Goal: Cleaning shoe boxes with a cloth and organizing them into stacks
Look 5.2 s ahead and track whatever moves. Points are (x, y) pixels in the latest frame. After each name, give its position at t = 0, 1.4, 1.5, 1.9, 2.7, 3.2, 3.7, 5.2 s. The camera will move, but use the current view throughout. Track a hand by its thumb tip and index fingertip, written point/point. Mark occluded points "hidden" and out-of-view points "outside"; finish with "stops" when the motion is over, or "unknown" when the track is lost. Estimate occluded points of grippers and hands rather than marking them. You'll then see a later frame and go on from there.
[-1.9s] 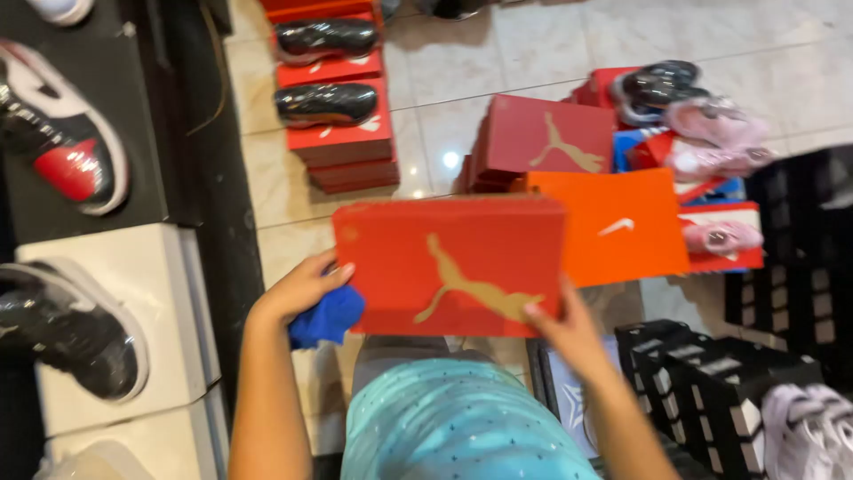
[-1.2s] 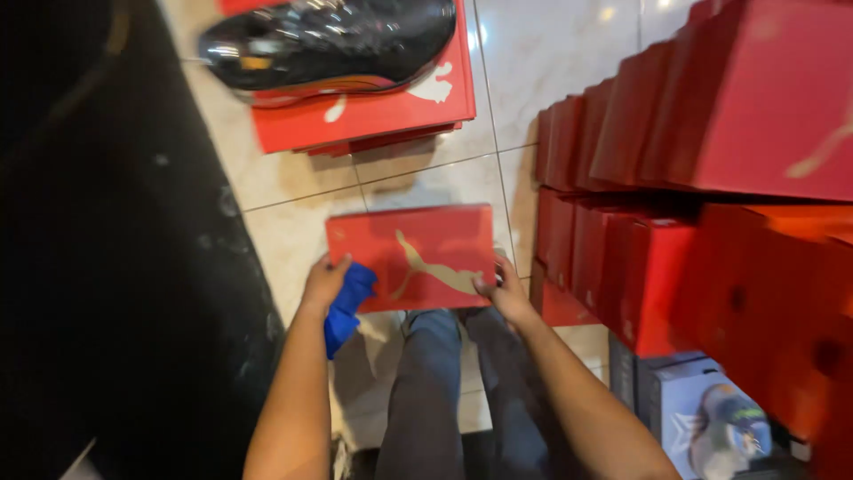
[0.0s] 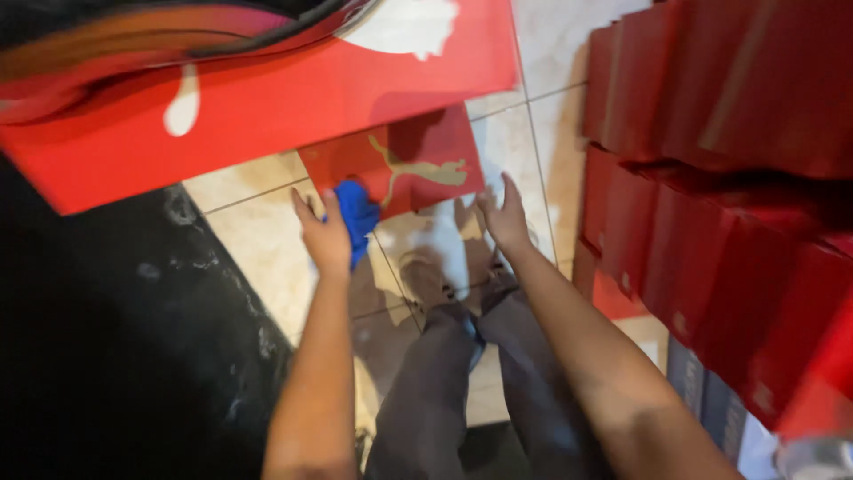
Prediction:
red Puma shoe box: (606, 291) (606, 291) (606, 291) (626, 254) outside hidden hidden hidden
blue cloth: (355, 220) outside (691, 429) (694, 296) outside hidden hidden hidden
left hand: (328, 192)/(292, 192) (532, 396)/(526, 383) (559, 354)/(551, 340) (612, 277)/(582, 265) outside unknown
right hand: (476, 193)/(503, 173) (710, 464)/(692, 461) (715, 422)/(692, 414) (696, 297)/(707, 285) outside unknown

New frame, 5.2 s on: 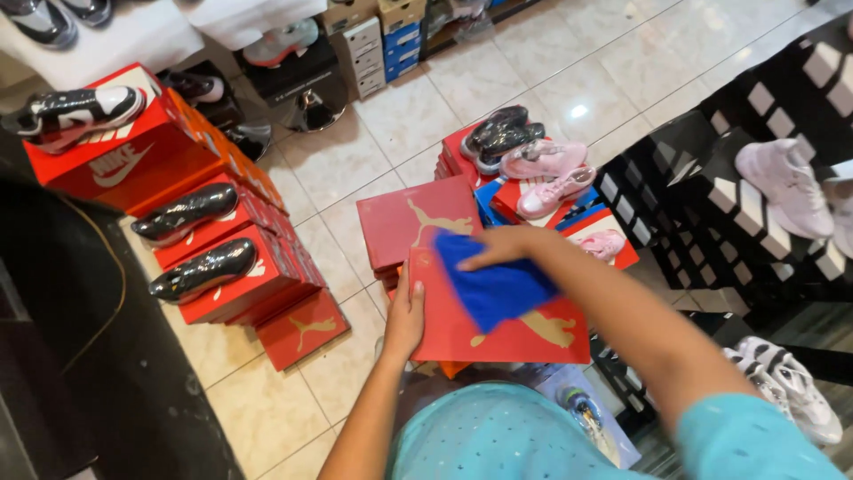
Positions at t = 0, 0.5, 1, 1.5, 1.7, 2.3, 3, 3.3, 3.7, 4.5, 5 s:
red Puma shoe box: (496, 304) (502, 301) (494, 302) (485, 301) (477, 302) (496, 300) (499, 304) (485, 304) (500, 295) stops
blue cloth: (493, 283) (557, 282) (491, 285) (490, 294) (524, 293) (482, 289) (552, 333) (538, 280) (586, 361) (597, 351) (569, 359)
left hand: (421, 280)/(410, 255) (419, 278)/(410, 252) (414, 281)/(405, 257) (410, 281)/(406, 258) (408, 280)/(406, 259) (407, 278)/(399, 264) (418, 277)/(411, 256) (416, 279)/(407, 256) (425, 284)/(430, 252) (510, 255)/(500, 243) (510, 252)/(500, 241)
right hand: (464, 273)/(473, 252) (531, 262)/(534, 250) (486, 322)/(472, 282) (467, 316)/(475, 276) (506, 272)/(531, 239) (445, 301)/(464, 257) (549, 322)/(561, 290) (539, 256)/(543, 241) (594, 354)/(590, 345) (584, 347)/(579, 334) (557, 325)/(547, 336)

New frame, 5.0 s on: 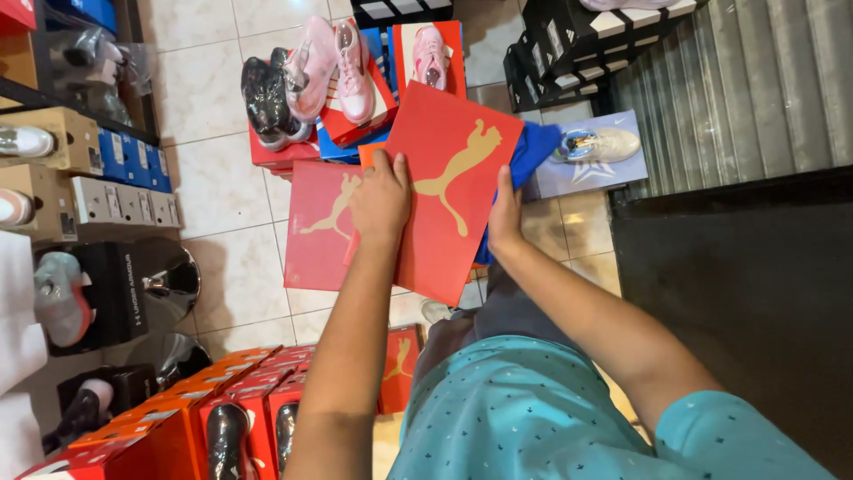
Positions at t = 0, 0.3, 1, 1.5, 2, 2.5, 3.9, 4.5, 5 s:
red Puma shoe box: (440, 191) (439, 190) (446, 198) (441, 196) (439, 193) (440, 187) (510, 205) (511, 237) (505, 219)
blue cloth: (530, 151) (460, 336) (365, 283) (390, 270) (385, 262) (385, 160) (440, 352) (591, 193) (546, 274)
left hand: (399, 159)/(384, 163) (402, 159)/(387, 163) (364, 298)/(330, 293) (349, 261)/(339, 257) (397, 232)/(356, 242) (422, 61)/(424, 78) (425, 396)/(399, 372) (522, 339)/(487, 322) (514, 331)/(481, 322)
right hand: (493, 149)/(500, 159) (457, 292)/(457, 290) (446, 184)/(431, 161) (433, 161)/(406, 108) (434, 157)/(411, 105) (436, 156)/(429, 86) (659, 57)/(598, 58) (609, 182)/(593, 152) (591, 323)/(560, 310)

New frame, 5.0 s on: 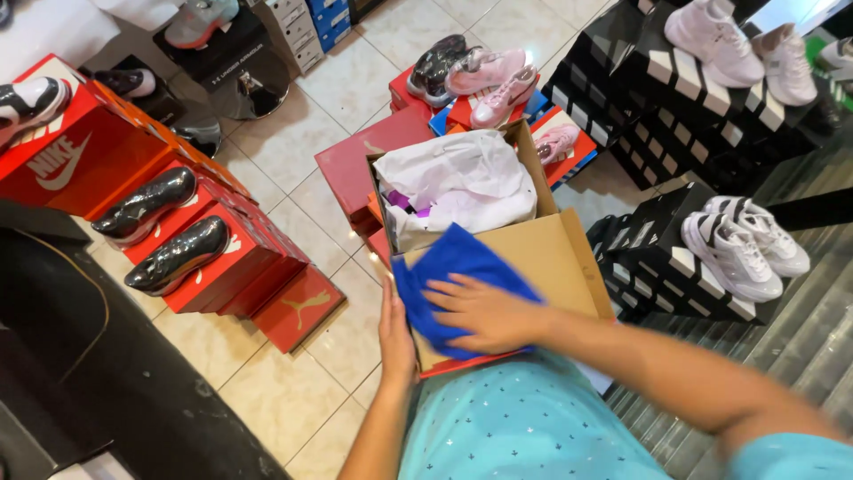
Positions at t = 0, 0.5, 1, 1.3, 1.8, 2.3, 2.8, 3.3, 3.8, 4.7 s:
red Puma shoe box: (477, 233) (475, 235) (472, 233) (471, 226) (474, 235) (474, 232) (489, 182) (476, 182) (455, 180) (297, 330)
blue cloth: (460, 287) (493, 278) (491, 276) (459, 278) (451, 287) (456, 297) (717, 243) (580, 215) (552, 215) (357, 321)
left hand: (400, 299)/(388, 277) (399, 305)/(398, 282) (403, 302)/(399, 279) (410, 298)/(403, 278) (405, 295)/(400, 272) (393, 297)/(396, 278) (359, 228)/(388, 222) (398, 195)/(380, 182) (390, 181)/(372, 180) (251, 343)/(254, 351)
right hand: (448, 345)/(441, 320) (499, 332)/(465, 294) (509, 326)/(474, 302) (445, 327)/(435, 299) (437, 337)/(433, 304) (461, 347)/(429, 324) (744, 181)/(685, 181) (543, 181)/(547, 178) (521, 166)/(531, 168) (334, 311)/(347, 304)

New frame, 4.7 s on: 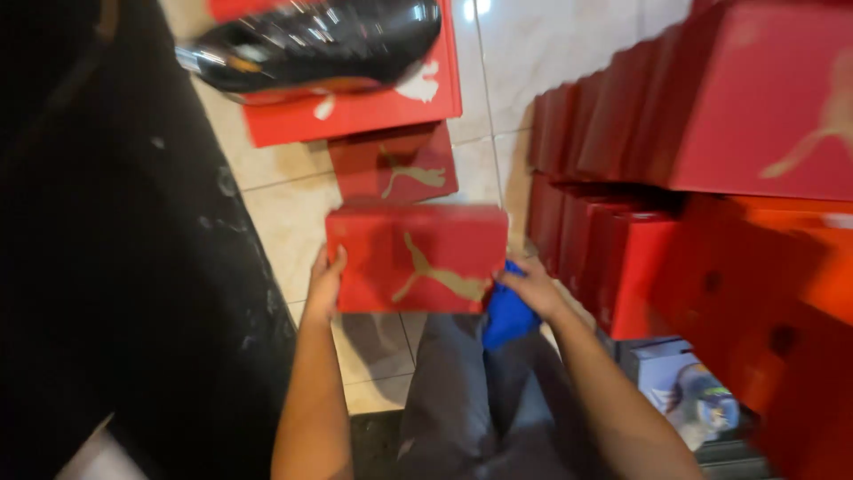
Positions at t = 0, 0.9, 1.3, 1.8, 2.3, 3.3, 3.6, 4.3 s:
red Puma shoe box: (417, 260) (383, 172) stops
blue cloth: (510, 311) (444, 209) (482, 265) outside outside outside outside outside
orange Nike shoe box: (806, 320) (806, 320) (806, 320) (806, 320) (788, 298) (792, 310) (777, 304) (766, 283)
left hand: (345, 242)/(336, 238) (324, 164)/(322, 167) (353, 215)/(337, 213) (698, 411)/(682, 354) outside/(851, 301) outside outside outside
right hand: (488, 277)/(498, 262) (445, 186)/(459, 179) (496, 258)/(498, 243) outside outside outside outside outside

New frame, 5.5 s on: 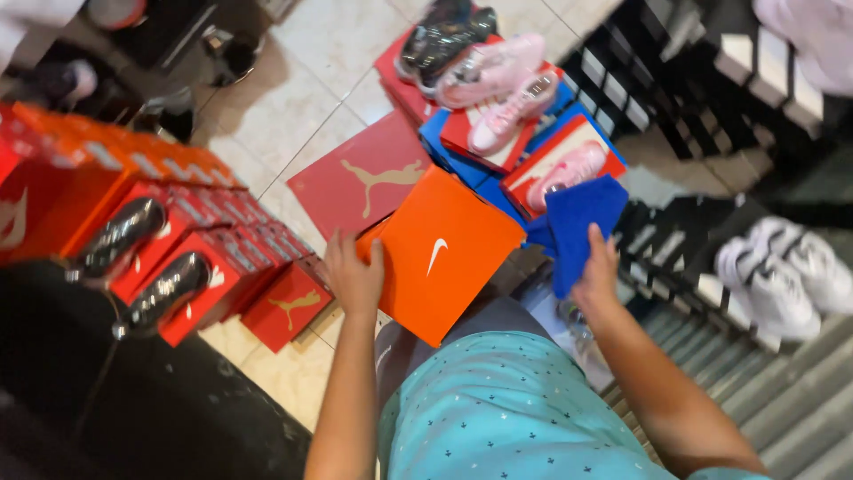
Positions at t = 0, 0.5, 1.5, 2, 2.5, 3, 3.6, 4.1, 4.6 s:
blue cloth: (581, 227) (496, 246) (365, 310) (399, 331) (418, 360) (338, 303) (499, 382) (526, 364) (533, 356)
orange Nike shoe box: (440, 253) (423, 272) (388, 353) (407, 318) (413, 326) (406, 327) (459, 329) (475, 340) (486, 341)
left hand: (378, 241)/(358, 232) (399, 233)/(382, 232) (357, 305)/(339, 277) (376, 323)/(372, 314) (394, 344)/(397, 338) (331, 304)/(329, 287) (521, 396)/(541, 362) (535, 393)/(569, 373) (541, 383)/(573, 370)
right hand: (590, 223)/(592, 222) (476, 245)/(503, 243) (413, 337)/(413, 282) (454, 262)/(458, 192) (453, 259)/(464, 194) (463, 253)/(492, 185) (578, 341)/(603, 318) (575, 355)/(590, 327) (583, 359)/(595, 326)

